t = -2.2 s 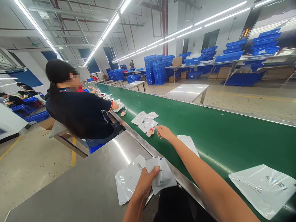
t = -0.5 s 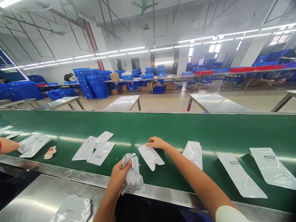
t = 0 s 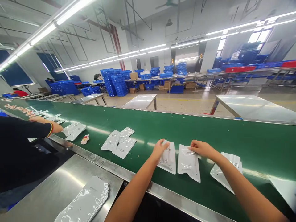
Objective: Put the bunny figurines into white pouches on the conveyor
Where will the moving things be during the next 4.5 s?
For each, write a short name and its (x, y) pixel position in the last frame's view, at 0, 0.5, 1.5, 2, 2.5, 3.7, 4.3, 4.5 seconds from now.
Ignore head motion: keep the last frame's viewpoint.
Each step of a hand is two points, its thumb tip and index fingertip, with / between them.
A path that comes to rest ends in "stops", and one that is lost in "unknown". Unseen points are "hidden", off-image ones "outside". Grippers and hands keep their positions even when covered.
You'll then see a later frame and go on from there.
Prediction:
white pouch: (167, 157) (192, 162) (192, 162) (192, 162) (192, 162) hidden hidden hidden
white pouch: (189, 163) (198, 168) (198, 168) (198, 168) hidden hidden hidden hidden
white pouch: (124, 148) (125, 151) (152, 168) (152, 171) (139, 176) (102, 185) (119, 176) (130, 173)
white pouch: (126, 133) (126, 133) (133, 157) (133, 162) (145, 172) (76, 212) (89, 204) (89, 204)
pink bunny figurine: (85, 139) (85, 139) (85, 139) (85, 139) (85, 139) (85, 139) (121, 153) (129, 151)
left hand: (167, 141)/(164, 139) (138, 145)/(134, 141) (145, 174)/(142, 161) (137, 165)/(129, 158) (127, 165)/(133, 165) (96, 183)/(107, 172) (124, 174)/(128, 172) (135, 174)/(135, 172)
right hand: (190, 147)/(192, 149) (180, 146)/(178, 142) (146, 156)/(146, 151) (154, 153)/(159, 155) (149, 156)/(152, 159) (107, 165)/(112, 170) (121, 144)/(124, 147) (129, 138)/(133, 143)

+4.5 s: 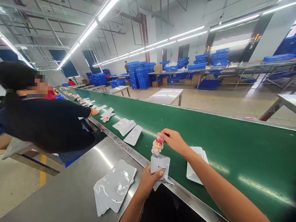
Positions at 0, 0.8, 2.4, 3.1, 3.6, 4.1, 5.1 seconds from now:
white pouch: (160, 170) (200, 195) outside stops
white pouch: (133, 135) (133, 135) hidden hidden (195, 190) (187, 192) (176, 177)
left hand: (164, 171)/(162, 169) (202, 194)/(201, 186) unknown
right hand: (160, 133)/(162, 139) (191, 184)/(193, 193) outside/(239, 210) unknown

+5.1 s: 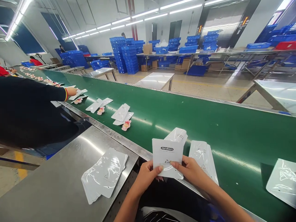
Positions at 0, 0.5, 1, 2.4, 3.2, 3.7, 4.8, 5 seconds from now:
white pouch: (167, 158) (170, 163) (171, 162) (165, 165) (163, 159) (164, 157) (154, 159) (154, 159)
pink bunny figurine: (126, 125) (126, 125) (126, 125) (126, 125) (126, 125) hidden (156, 143) (156, 143)
left hand: (163, 166)/(164, 167) (166, 174)/(165, 176) (164, 170)/(162, 178) (162, 161)/(163, 163) (161, 164)/(162, 161) (158, 164)/(160, 160) (157, 166)/(157, 161) (155, 166)/(155, 160)
right hand: (172, 162)/(168, 161) (171, 161)/(168, 165) (171, 161)/(167, 158) (167, 156)/(171, 164) (165, 166)/(165, 170) (168, 170)/(168, 176) (168, 141)/(170, 147) (171, 145)/(173, 152)

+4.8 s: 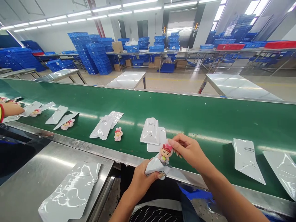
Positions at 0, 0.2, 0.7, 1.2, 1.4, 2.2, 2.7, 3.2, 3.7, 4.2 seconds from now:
white pouch: (157, 167) (157, 166) (154, 165) (147, 163) (157, 161) (187, 141) stops
white pouch: (150, 131) (150, 131) (150, 131) (150, 131) (150, 131) (150, 131) (157, 128) stops
white pouch: (158, 141) (158, 141) (158, 141) (158, 141) (158, 141) (160, 156) (145, 154) (116, 151) (110, 149) (106, 144)
pink bunny figurine: (166, 152) (168, 154) (167, 155) (155, 155) hidden hidden hidden hidden hidden hidden
pink bunny figurine: (118, 134) (118, 134) (118, 134) (118, 134) (118, 134) (118, 134) (118, 134) (118, 134) (124, 135) (97, 132)
left hand: (161, 173)/(159, 167) (159, 173)/(156, 166) (155, 171)/(153, 165) (155, 169)/(155, 159) (165, 169)/(166, 161) (156, 178)/(164, 169) (146, 169)/(152, 169) (100, 154)/(121, 137) (115, 148)/(118, 148) (117, 153)/(118, 149)
right hand: (170, 141)/(172, 147) (173, 144)/(176, 151) (169, 140)/(173, 147) (156, 150)/(155, 156) (162, 168)/(158, 164) (204, 128)/(207, 127) (170, 124)/(173, 124) (130, 150)/(127, 150) (129, 128)/(133, 132) (110, 133)/(113, 138)

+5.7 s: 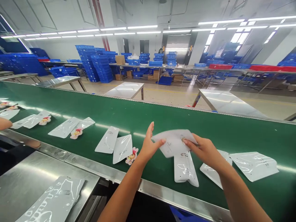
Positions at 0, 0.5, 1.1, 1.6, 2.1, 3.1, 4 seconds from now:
white pouch: (175, 142) (140, 171) (142, 170) (140, 165) (163, 151) (151, 148) (151, 148)
white pouch: (123, 149) (123, 149) (123, 149) (123, 149) (125, 159) (76, 154) (81, 145)
pink bunny figurine: (132, 157) (135, 153) (144, 154) hidden hidden hidden hidden
left hand: (166, 140)/(158, 127) (141, 169)/(147, 169) (146, 174)/(146, 167) (137, 171)/(144, 158) (127, 184)/(133, 165) (76, 149)/(82, 146) (92, 150)/(98, 145)
right hand: (183, 141)/(182, 144) (141, 143)/(142, 150) (151, 146)/(154, 152) (148, 162)/(150, 167) (171, 136)/(173, 136) (92, 128)/(95, 134) (84, 139)/(88, 145)

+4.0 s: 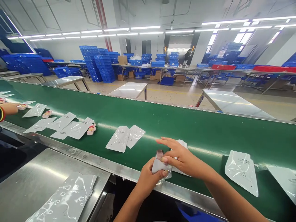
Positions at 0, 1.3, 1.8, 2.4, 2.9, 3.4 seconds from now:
white pouch: (162, 166) (163, 139) stops
white pouch: (135, 136) (143, 158) (126, 147) (107, 152) (94, 154) (102, 148)
left hand: (168, 171)/(165, 163) (135, 168)/(143, 164) unknown
right hand: (164, 159)/(164, 165) (139, 153)/(143, 146) (130, 143)/(135, 141) (109, 139)/(114, 139) (97, 124)/(99, 126) (98, 126)/(103, 131)

